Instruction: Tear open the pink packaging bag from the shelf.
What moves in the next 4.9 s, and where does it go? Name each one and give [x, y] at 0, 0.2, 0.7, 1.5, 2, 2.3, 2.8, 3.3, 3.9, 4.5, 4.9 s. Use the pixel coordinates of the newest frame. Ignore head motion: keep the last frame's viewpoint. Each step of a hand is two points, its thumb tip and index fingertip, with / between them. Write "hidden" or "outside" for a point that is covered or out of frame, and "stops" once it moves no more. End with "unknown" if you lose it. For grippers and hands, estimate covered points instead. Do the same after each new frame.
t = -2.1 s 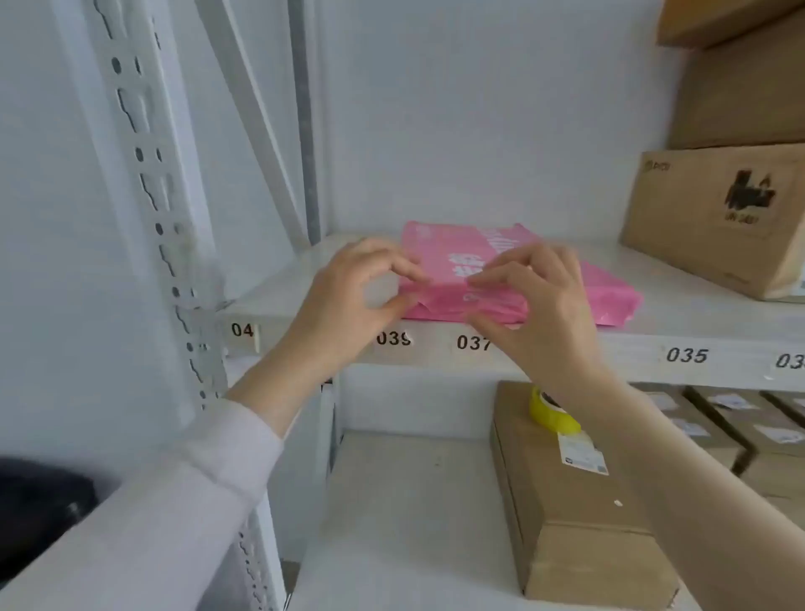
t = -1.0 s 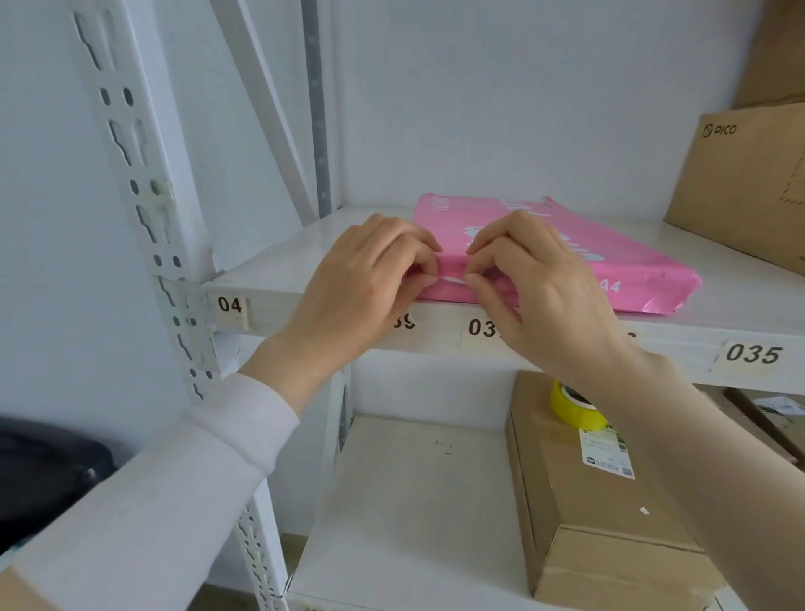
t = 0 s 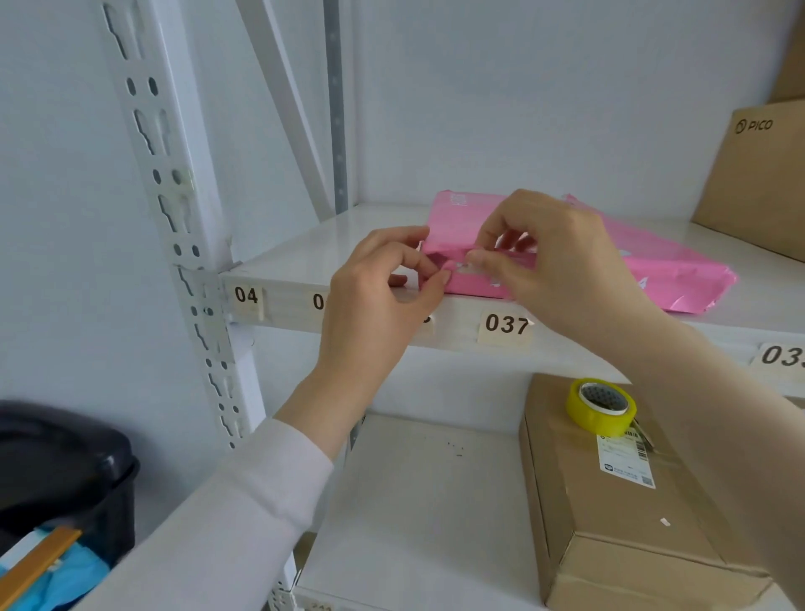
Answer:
left hand: [444, 273]/[436, 277] [442, 273]/[430, 274] [486, 254]/[471, 246] [488, 247]/[472, 243] [513, 259]/[493, 254] [515, 247]/[488, 247] [503, 267]/[487, 246] [471, 244]/[460, 237] [496, 260]/[483, 236] [521, 251]/[503, 237] [465, 251]/[450, 244]
right hand: [463, 252]/[481, 253] [458, 266]/[484, 257] [512, 260]/[524, 263] [508, 271]/[519, 262] [508, 261]/[518, 261] [504, 252]/[517, 254] [503, 241]/[513, 248] [510, 241]/[515, 243] [487, 240]/[502, 246] [564, 250]/[569, 258] [546, 257]/[554, 253]

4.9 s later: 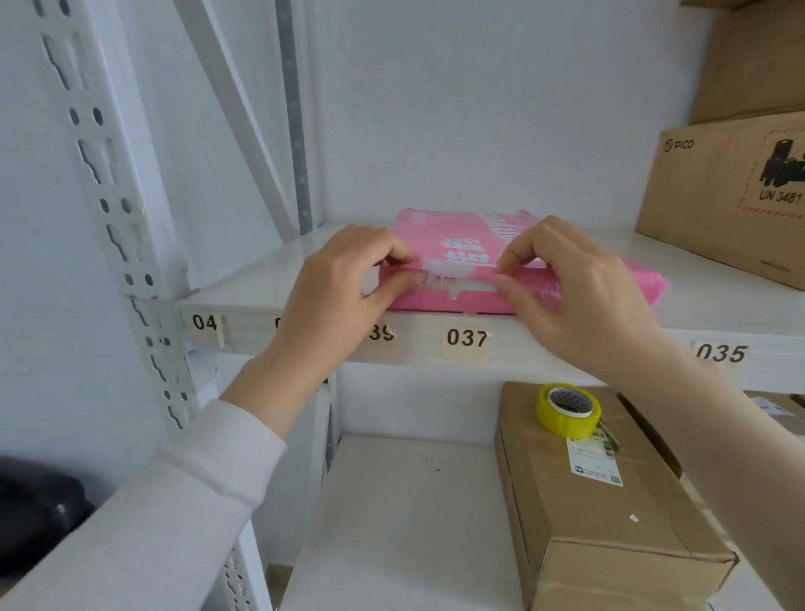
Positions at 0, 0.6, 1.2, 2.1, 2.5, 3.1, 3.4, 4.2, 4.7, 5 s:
pink A4 paper packaging bag: [501, 254] [507, 257] [506, 258] [503, 255] [491, 251] [521, 255] [542, 258] [539, 259] stops
left hand: [422, 269]/[407, 263] [423, 258]/[406, 257] [414, 281]/[404, 285] [381, 277]/[414, 263] [485, 269]/[474, 266] [555, 284]/[545, 277] [551, 271]/[543, 269] [576, 275]/[561, 264] [606, 291]/[581, 265] [606, 265]/[582, 259]
right hand: [497, 271]/[505, 267] [449, 254]/[461, 265] [425, 250]/[437, 261] [482, 268]/[490, 268] [515, 298]/[540, 263] [560, 283]/[569, 281] [580, 299]/[581, 277] [589, 275]/[596, 272] [617, 270]/[627, 267] [620, 260]/[632, 258]

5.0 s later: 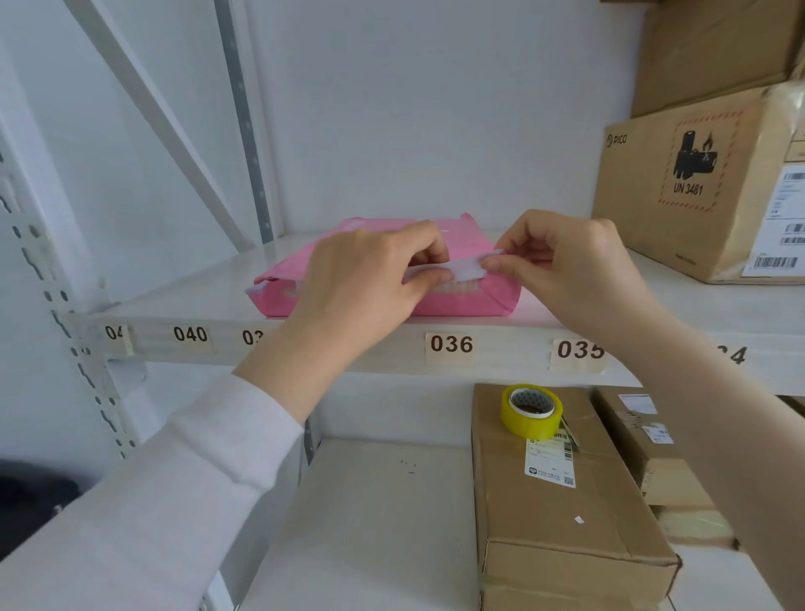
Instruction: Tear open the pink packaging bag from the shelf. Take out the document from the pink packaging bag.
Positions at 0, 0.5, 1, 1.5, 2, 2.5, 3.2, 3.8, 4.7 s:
pink A4 paper packaging bag: [396, 261] [397, 260] [394, 262] [390, 266] [394, 265] [386, 265] [383, 268] [381, 269] [375, 269]
left hand: [457, 268]/[439, 262] [464, 238]/[444, 229] [440, 262]/[450, 265] [479, 301]/[460, 289] [470, 297]/[456, 288] [406, 297]/[399, 279] [414, 312]/[398, 297] [279, 275]/[295, 272] [279, 274]/[280, 277]
right hand: [480, 261]/[495, 259] [491, 258]/[499, 241] [484, 282]/[499, 287] [490, 284]/[507, 293] [522, 290]/[537, 290] [465, 298]/[490, 290] [508, 290]/[473, 299] [373, 307]/[370, 304] [340, 314]/[341, 319]

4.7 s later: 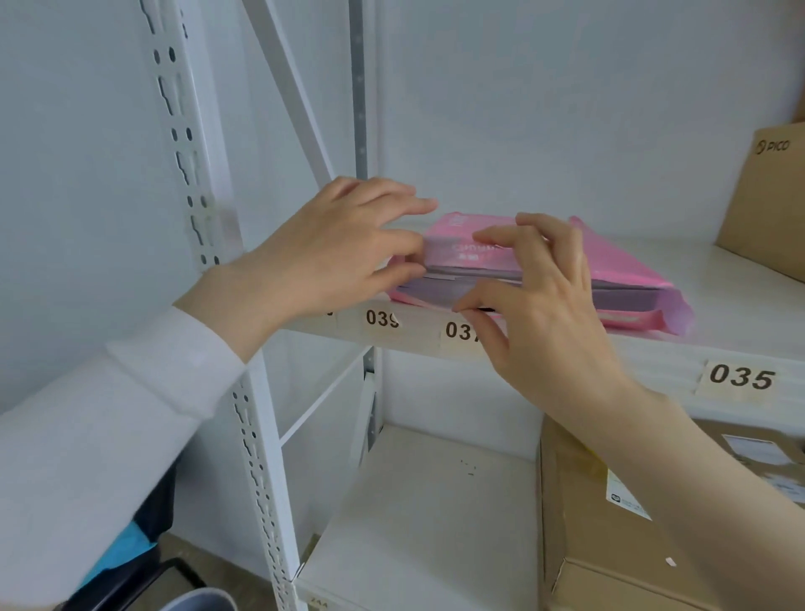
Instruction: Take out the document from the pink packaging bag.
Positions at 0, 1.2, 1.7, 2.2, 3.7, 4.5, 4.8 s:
pink A4 paper packaging bag: [526, 265] [521, 260] [520, 248] [514, 253] stops
stack of white paper sheets: [528, 282] [528, 282] [526, 277] [528, 274] [512, 316] [549, 577] outside
left hand: [421, 260]/[411, 263] [453, 306]/[459, 273] [492, 273]/[482, 269] [478, 279]/[478, 270] [393, 297]/[387, 314] outside outside
right hand: [470, 306]/[469, 311] [671, 316]/[658, 329] [610, 282]/[611, 292] [580, 265]/[588, 280] [620, 332]/[604, 334] outside unknown

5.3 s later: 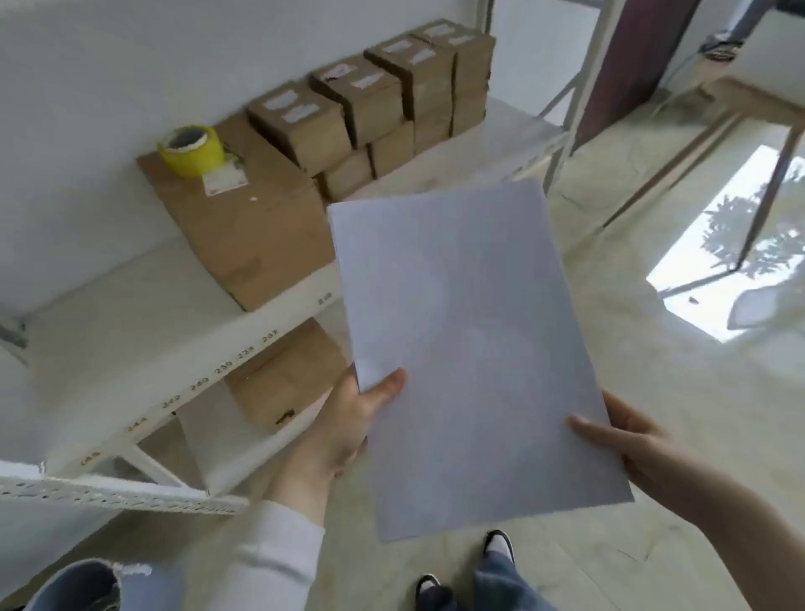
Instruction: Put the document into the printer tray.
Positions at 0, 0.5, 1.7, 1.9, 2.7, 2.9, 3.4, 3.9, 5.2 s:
stack of white paper sheets: [468, 353] outside outside outside outside outside outside outside outside
left hand: [407, 371]/[414, 352] [728, 308]/[727, 305] outside outside outside outside outside outside outside
right hand: [596, 448]/[544, 395] outside outside outside outside outside outside outside outside

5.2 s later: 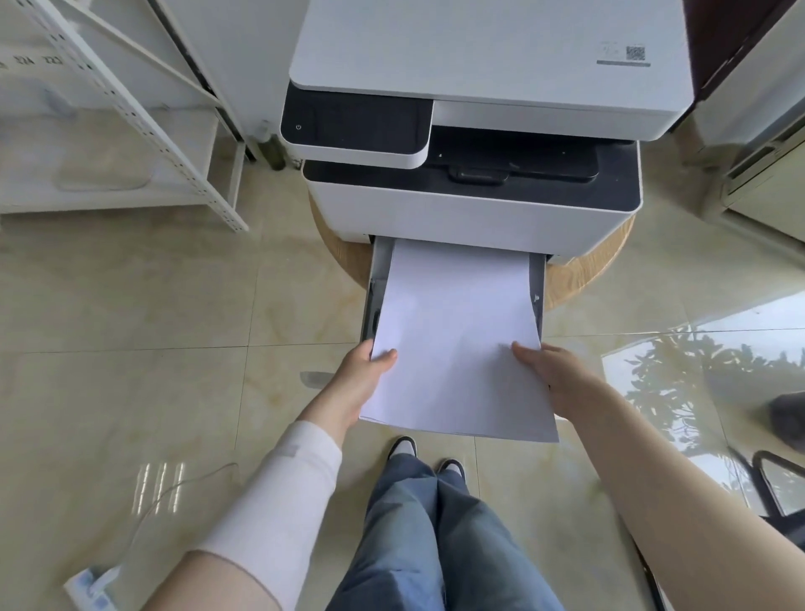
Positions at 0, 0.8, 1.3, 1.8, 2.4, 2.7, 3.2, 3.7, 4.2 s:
stack of white paper sheets: [459, 331] [459, 312] [456, 304] stops
left hand: [395, 348]/[396, 338] [393, 338]/[393, 335] [394, 322]/[385, 319] [381, 353]/[375, 340] [411, 362]/[360, 311] [410, 360]/[359, 311] [409, 363]/[355, 319] [408, 360]/[354, 318] [439, 416]/[440, 385]
right hand: [509, 345]/[502, 350] [513, 348]/[512, 338] [514, 327]/[513, 318] [515, 357]/[523, 343] [482, 374]/[547, 327] [487, 368]/[549, 327] [491, 369]/[549, 343] [488, 373]/[554, 343] [450, 406]/[462, 381]

